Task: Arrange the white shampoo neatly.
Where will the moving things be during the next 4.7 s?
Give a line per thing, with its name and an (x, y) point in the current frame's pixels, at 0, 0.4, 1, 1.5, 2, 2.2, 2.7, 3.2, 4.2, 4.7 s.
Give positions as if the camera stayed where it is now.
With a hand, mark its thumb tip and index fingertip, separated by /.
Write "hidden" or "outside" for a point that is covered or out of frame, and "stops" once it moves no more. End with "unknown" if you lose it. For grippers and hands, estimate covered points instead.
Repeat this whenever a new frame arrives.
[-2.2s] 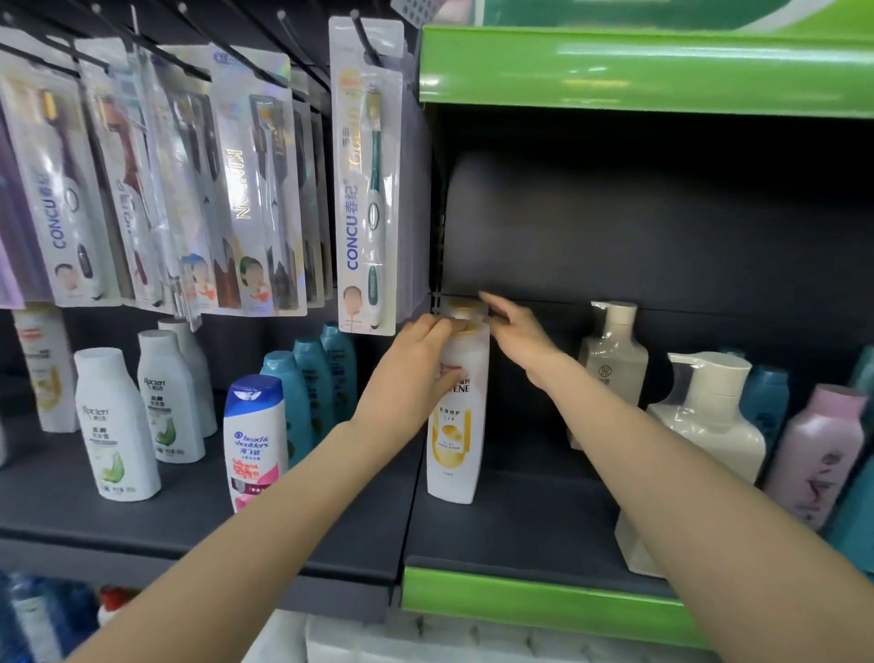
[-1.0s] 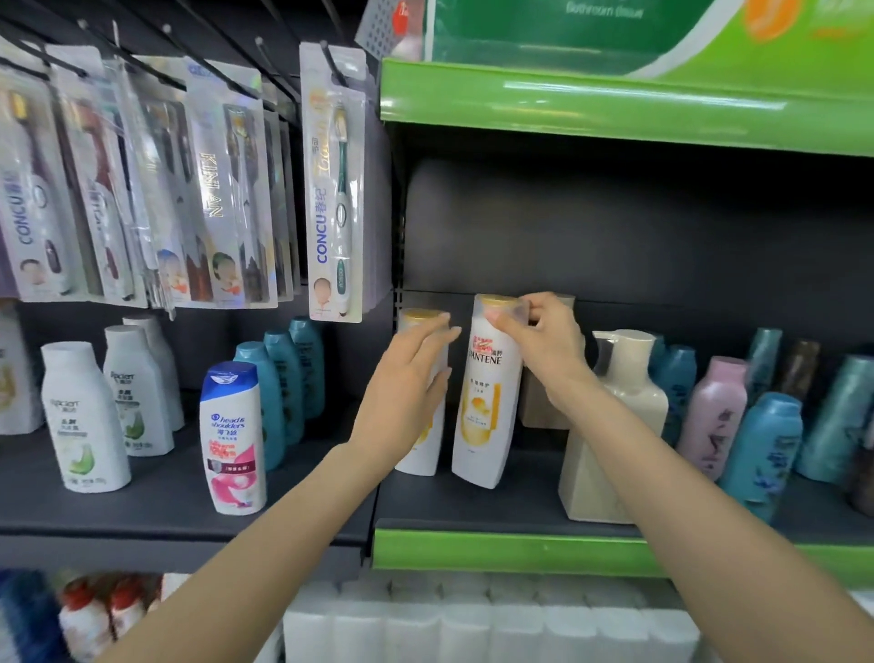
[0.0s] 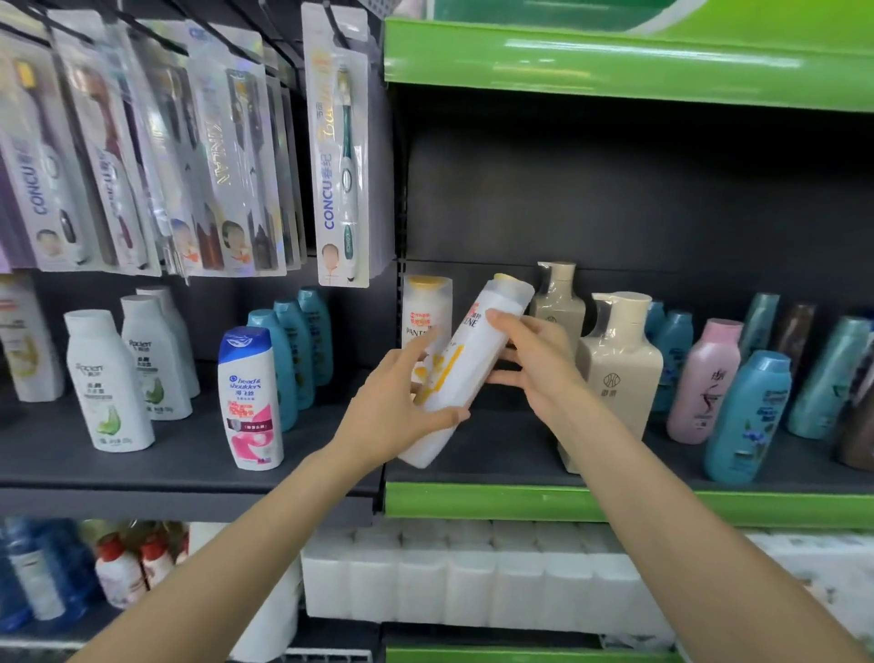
white Pantene shampoo bottle: (464, 370) (455, 354) (465, 352) (469, 346) (468, 357) (472, 352) (491, 340) (462, 332) (433, 321) (430, 319)
left hand: (466, 409)/(439, 325) (430, 396)/(437, 346) (440, 385)/(448, 358) (453, 380)/(441, 332) (470, 379)/(464, 316) (479, 378)/(459, 303) (430, 308)/(433, 268) stops
right hand: (487, 314)/(486, 317) (496, 319)/(490, 314) (476, 311)/(499, 308) (472, 307)/(479, 316) (488, 319)/(481, 303) (480, 308)/(482, 296) (481, 305)/(496, 284) (446, 306)/(461, 281) (430, 275)/(433, 257) (427, 277)/(429, 259)

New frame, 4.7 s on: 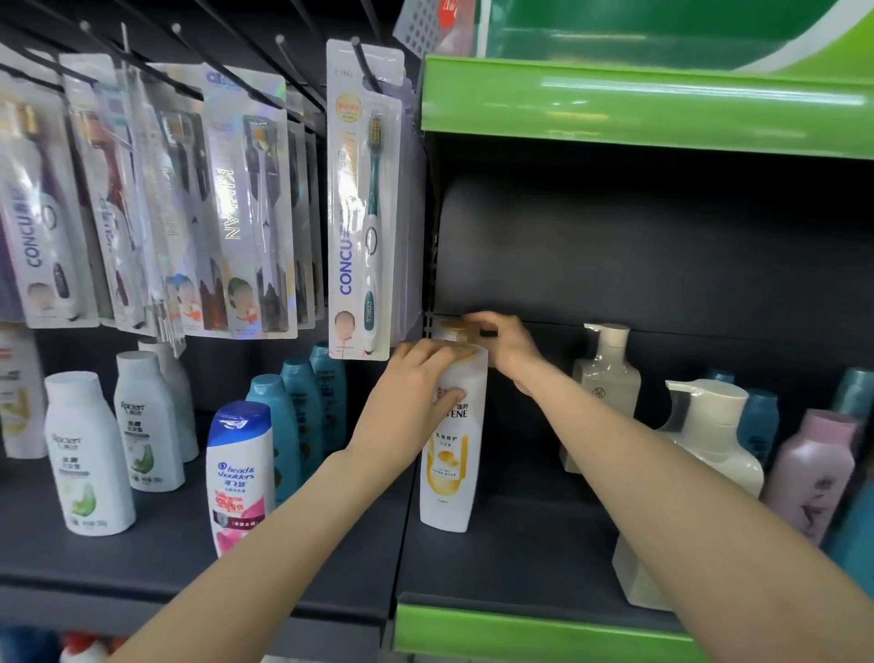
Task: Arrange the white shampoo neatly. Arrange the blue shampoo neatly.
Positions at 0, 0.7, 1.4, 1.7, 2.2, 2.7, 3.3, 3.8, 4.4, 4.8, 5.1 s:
white Head & Shoulders bottle with blue cap: (240, 481) (240, 481) (251, 484) (235, 498) (248, 484) (231, 473) (236, 477) (219, 480) (222, 487) (211, 484) (217, 495)
left hand: (459, 389)/(471, 343) (427, 412)/(427, 387) (219, 489)/(226, 434) (194, 530)/(208, 439) (176, 570)/(202, 472) (156, 548)/(176, 462) (123, 497)/(147, 477) (123, 527)/(132, 490) (201, 548)/(206, 454) (199, 479)/(190, 435) (206, 474)/(205, 425)
right hand: (457, 340)/(460, 318) (478, 379)/(456, 369) (237, 464)/(243, 443) (225, 457)/(248, 451) (262, 444)/(276, 452) (253, 440)/(273, 423) (269, 438)/(288, 449) (268, 448)/(272, 452) (237, 447)/(245, 421) (224, 456)/(226, 409) (232, 460)/(238, 415)

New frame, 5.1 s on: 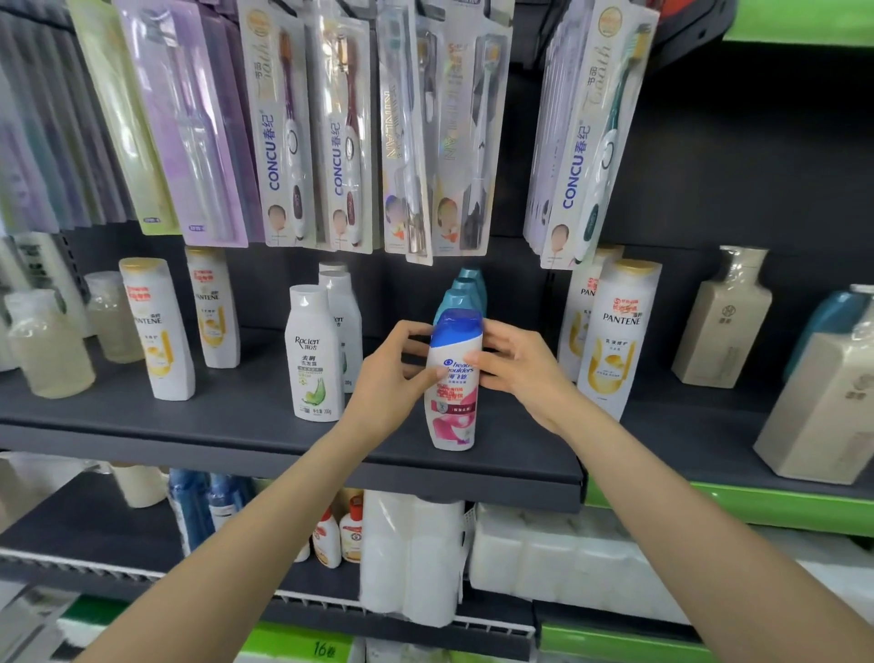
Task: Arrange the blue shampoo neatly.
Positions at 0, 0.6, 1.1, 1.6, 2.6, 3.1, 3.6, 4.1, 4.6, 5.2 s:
teal blue shampoo bottle: (457, 344) (457, 344) (460, 343) (528, 364) (544, 385) (544, 368) (550, 358) (542, 356) (508, 357) (462, 343)
left hand: (450, 364)/(436, 326) (462, 342)/(467, 306) (460, 340)/(462, 305) (479, 348)/(473, 292) (539, 392)/(545, 341) (514, 397)/(517, 367) (535, 405)/(529, 352) (542, 414)/(538, 332) (453, 343)/(461, 304) (453, 342)/(459, 306)
right hand: (464, 354)/(457, 319) (488, 305)/(476, 284) (466, 315)/(458, 289) (535, 315)/(533, 290) (553, 331)/(541, 324) (569, 309)/(563, 324) (543, 316)/(547, 323) (557, 317)/(548, 311) (506, 336)/(508, 305) (469, 331)/(473, 301)

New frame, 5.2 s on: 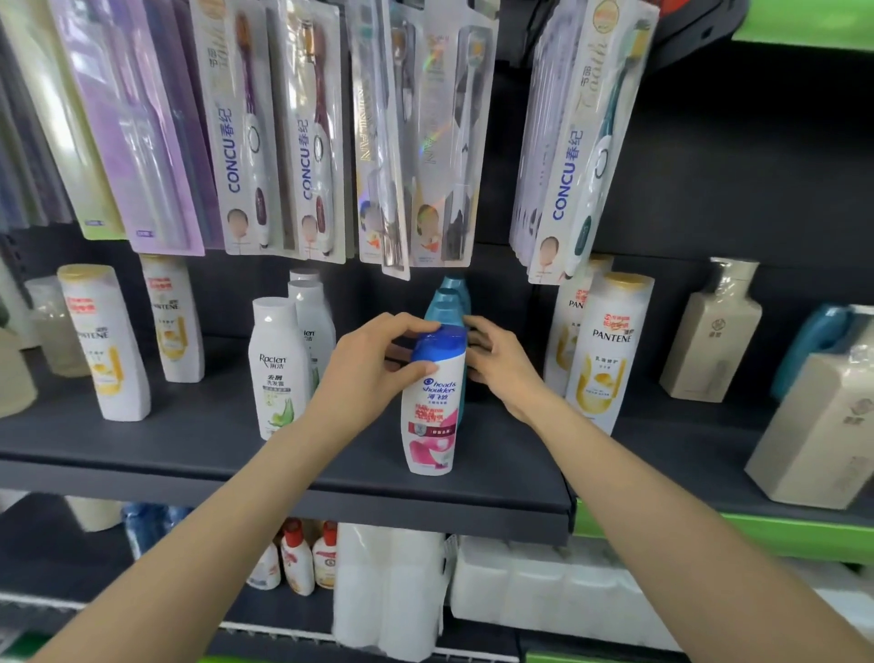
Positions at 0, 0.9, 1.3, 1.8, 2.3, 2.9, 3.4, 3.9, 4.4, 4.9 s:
teal blue shampoo bottle: (449, 343) (449, 343) (450, 349) (504, 369) (514, 456) (518, 494) (480, 465) (494, 439) (502, 423) (516, 374)
left hand: (434, 363)/(440, 323) (419, 323)/(444, 301) (421, 320)/(446, 305) (402, 311)/(415, 300) (519, 443)/(517, 375) (502, 544)/(526, 485) (422, 507)/(448, 479) (453, 517)/(457, 416) (498, 527)/(469, 396) (429, 354)/(423, 314)
right hand: (452, 347)/(456, 314) (467, 314)/(448, 292) (452, 308)/(457, 290) (508, 317)/(514, 294) (552, 357)/(558, 346) (563, 421)/(535, 402) (525, 383)/(519, 386) (513, 393)/(517, 384) (528, 394)/(523, 372) (515, 353)/(520, 321)

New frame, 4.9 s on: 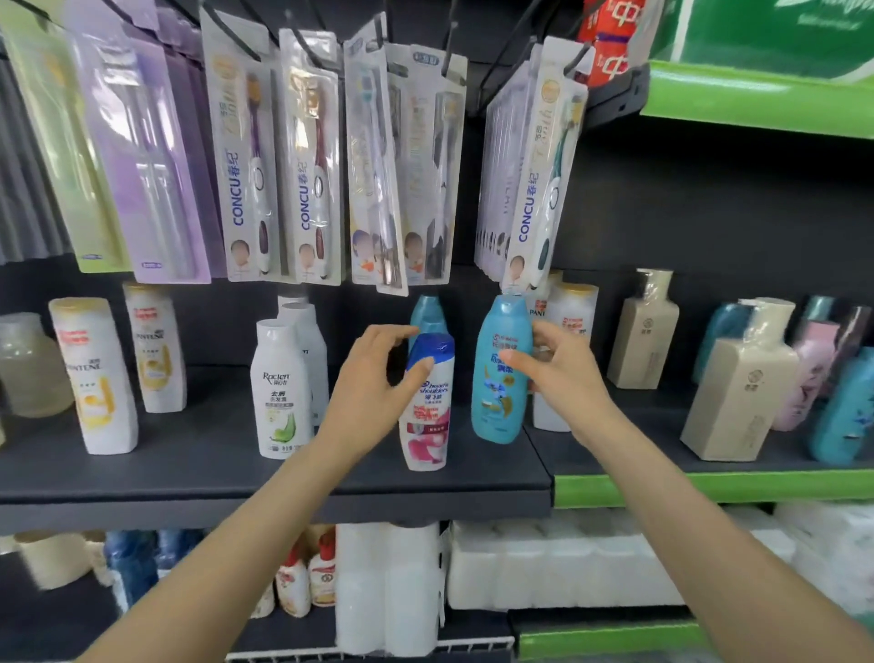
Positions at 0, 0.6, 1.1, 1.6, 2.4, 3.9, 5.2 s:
teal blue shampoo bottle: (501, 369) (465, 345) (437, 353) (439, 360) stops
teal blue shampoo bottle: (426, 342) (426, 342) (426, 342) (426, 342) (425, 339) (500, 419) (501, 476)
left hand: (429, 357)/(419, 324) (446, 370)/(432, 311) (403, 316)/(425, 311) (425, 335)/(433, 315) (422, 335)/(428, 319) (488, 405)/(483, 370) (479, 515)/(500, 512)
right hand: (499, 352)/(500, 326) (464, 334)/(467, 315) (440, 343)/(438, 325) (440, 342)/(437, 322) (435, 304)/(439, 286) (520, 349)/(513, 349) (558, 429)/(540, 427)

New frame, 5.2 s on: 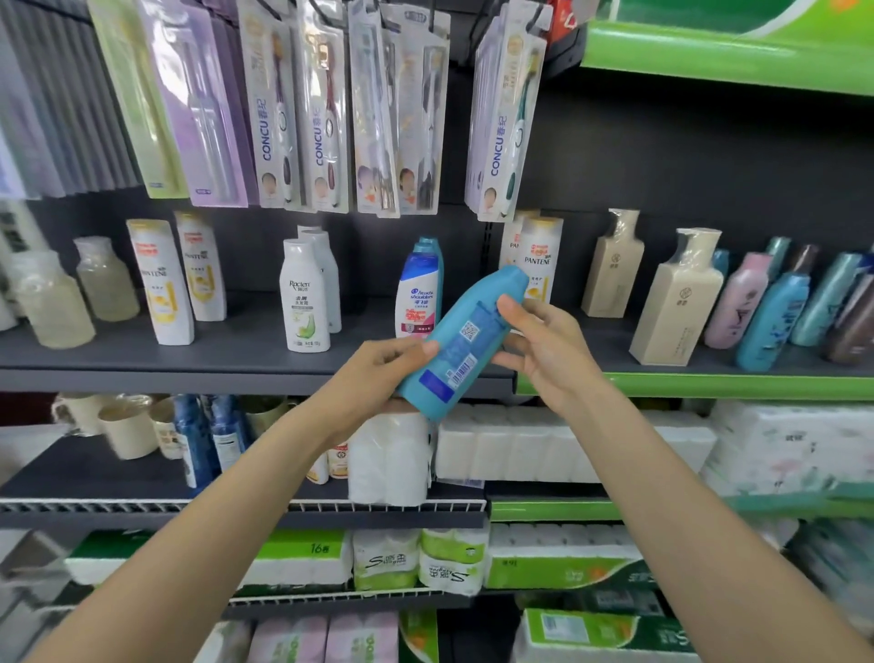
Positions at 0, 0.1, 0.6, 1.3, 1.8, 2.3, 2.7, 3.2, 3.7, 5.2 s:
teal blue shampoo bottle: (463, 343) (465, 341) (473, 326) (382, 297) (347, 263) (365, 259) (379, 268) (381, 263) (397, 264) (402, 265)
left hand: (437, 344)/(454, 350) (429, 345)/(450, 355) (467, 356)/(458, 306) (401, 308)/(375, 278) (375, 277)/(348, 258) (382, 273)/(361, 257) (391, 281)/(374, 264) (390, 263)/(380, 244) (401, 262)/(398, 246) (406, 268)/(405, 254)
right hand: (496, 299)/(487, 303) (499, 297)/(492, 299) (480, 292)/(474, 294) (415, 271)/(411, 261) (445, 246)/(439, 237) (431, 237)/(430, 231) stops

